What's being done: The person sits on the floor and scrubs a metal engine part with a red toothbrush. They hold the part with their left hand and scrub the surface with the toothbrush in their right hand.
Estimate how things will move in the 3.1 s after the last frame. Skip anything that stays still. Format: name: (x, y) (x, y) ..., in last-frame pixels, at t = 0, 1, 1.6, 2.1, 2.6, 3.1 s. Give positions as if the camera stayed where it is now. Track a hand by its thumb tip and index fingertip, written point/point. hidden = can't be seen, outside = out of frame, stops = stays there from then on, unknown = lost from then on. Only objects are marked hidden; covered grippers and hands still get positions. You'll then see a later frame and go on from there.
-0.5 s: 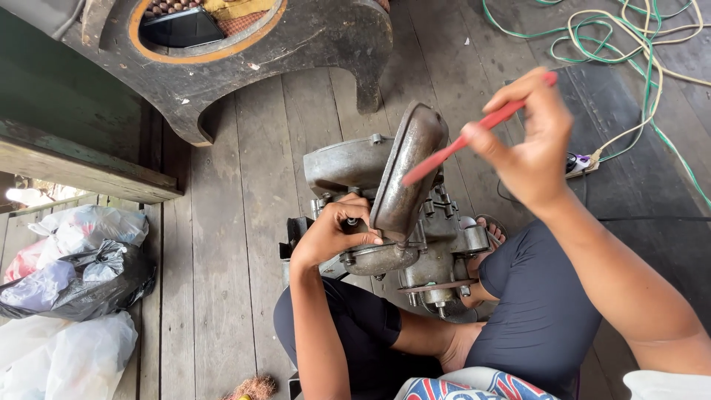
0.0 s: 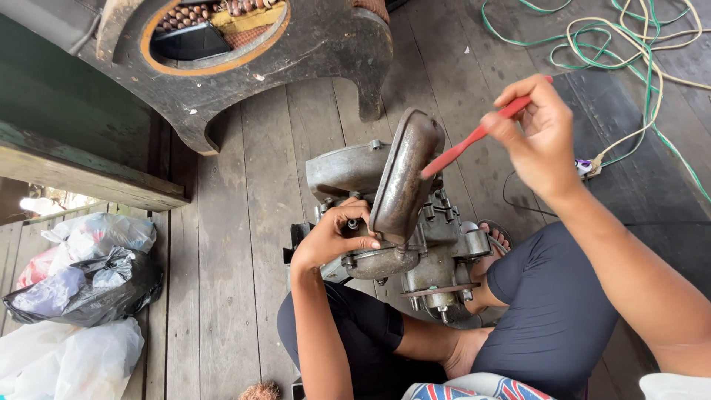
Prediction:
red toothbrush: (484, 129) (454, 131) (465, 146) (438, 170) (450, 153) (465, 146)
left hand: (384, 248)/(373, 238) (388, 247)/(378, 235) (330, 205)/(377, 227) (353, 202)/(373, 225) (369, 214)/(381, 230) (376, 219)/(387, 224)
right hand: (480, 116)/(495, 106) (461, 121)/(483, 82) (468, 133)/(499, 109) (448, 151)/(461, 138) (461, 134)/(474, 125) (480, 129)/(492, 122)

